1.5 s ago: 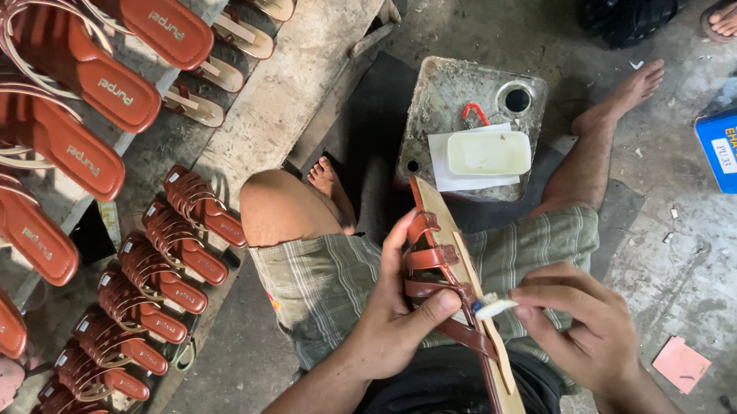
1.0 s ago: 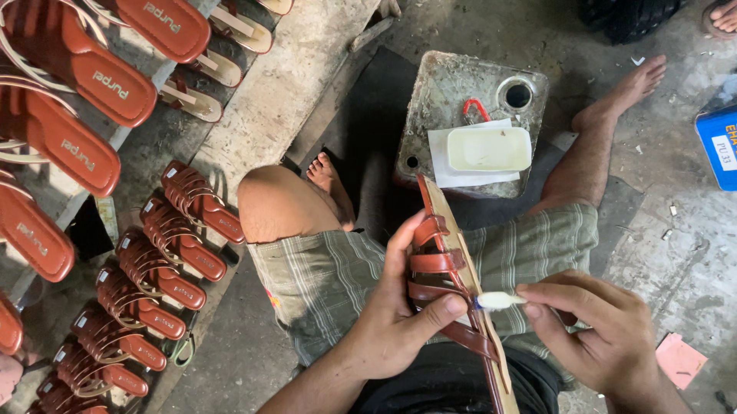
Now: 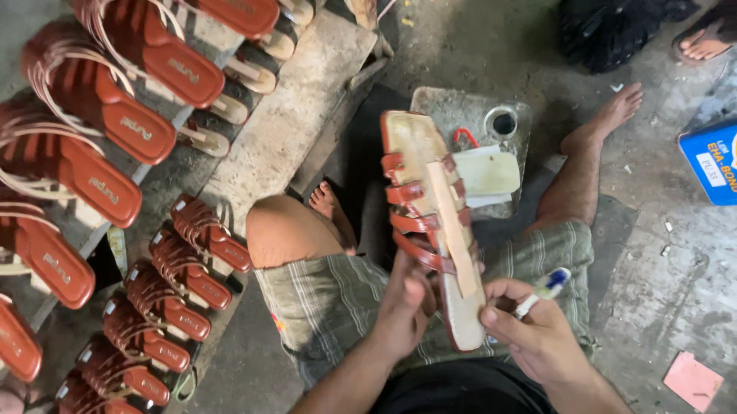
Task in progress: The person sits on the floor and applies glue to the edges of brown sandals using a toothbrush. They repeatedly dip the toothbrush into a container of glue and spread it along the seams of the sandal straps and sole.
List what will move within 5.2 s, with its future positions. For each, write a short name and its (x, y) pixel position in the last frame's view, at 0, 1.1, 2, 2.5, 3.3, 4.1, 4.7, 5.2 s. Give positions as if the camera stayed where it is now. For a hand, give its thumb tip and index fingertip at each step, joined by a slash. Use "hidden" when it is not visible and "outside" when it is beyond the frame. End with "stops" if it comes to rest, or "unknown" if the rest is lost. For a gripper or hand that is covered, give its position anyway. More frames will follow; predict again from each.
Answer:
brown strappy sandal with tan underside: (433, 230) (428, 251) (442, 261) (436, 258) (447, 265) (462, 237) (416, 238) (416, 254)
white toothbrush with blue bristles: (533, 299) (521, 261) (502, 297) (504, 310) (508, 308) (573, 300) (524, 183) (541, 217)
left hand: (408, 283)/(435, 237) (423, 280)/(440, 262) (441, 301)/(454, 282) (439, 292)/(452, 278) (447, 298)/(460, 285) (467, 293)/(462, 260) (439, 272)/(399, 242) (429, 280)/(404, 267)
right hand: (490, 315)/(483, 303) (522, 269)/(512, 250) (503, 299)/(505, 286) (512, 310)/(508, 294) (515, 312)/(509, 295) (514, 279)/(532, 266) (531, 192)/(528, 176) (548, 228)/(542, 214)

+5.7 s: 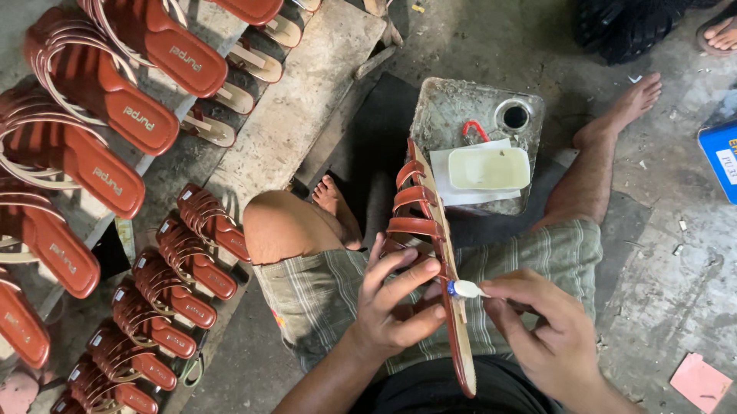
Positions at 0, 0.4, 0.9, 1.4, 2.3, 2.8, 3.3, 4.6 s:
brown strappy sandal with tan underside: (435, 259) (425, 243) (448, 262) (462, 276) (478, 323) (465, 323) (459, 313) (461, 307)
white toothbrush with blue bristles: (488, 293) (490, 320) (502, 308) (501, 301) (521, 275) (520, 291) (510, 317) (509, 284)
left hand: (449, 297)/(442, 310) (436, 274)/(435, 283) (461, 296)/(444, 273) (474, 318)/(452, 252) (469, 342)/(471, 255) (455, 322)/(456, 239) (444, 310)/(444, 233) (438, 301)/(442, 229)
right hand: (494, 305)/(486, 289) (490, 329)/(486, 313) (508, 316)/(504, 303) (509, 308)/(511, 294) (527, 283)/(531, 271) (532, 284)/(536, 275) (520, 309)/(521, 301) (525, 283)/(518, 270)

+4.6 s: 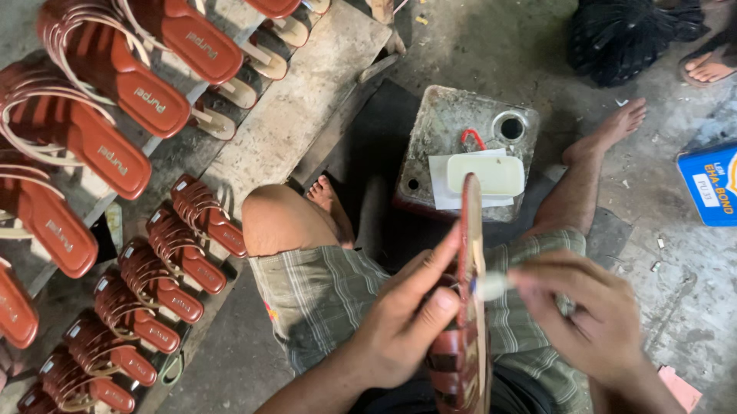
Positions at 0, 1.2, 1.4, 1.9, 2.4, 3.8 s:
white toothbrush with blue bristles: (509, 283) (499, 297) (505, 289) (507, 312) (508, 306) (512, 329)
left hand: (447, 292)/(451, 225) (457, 302)/(454, 299) (465, 309)/(461, 303) (458, 305)/(457, 300) (460, 307)/(457, 305) (449, 297)/(456, 281)
right hand: (524, 283)/(519, 270) (509, 303)/(504, 288) (510, 296)/(510, 281) (516, 312)/(513, 299) (518, 306)/(519, 295) (523, 329)/(523, 316)

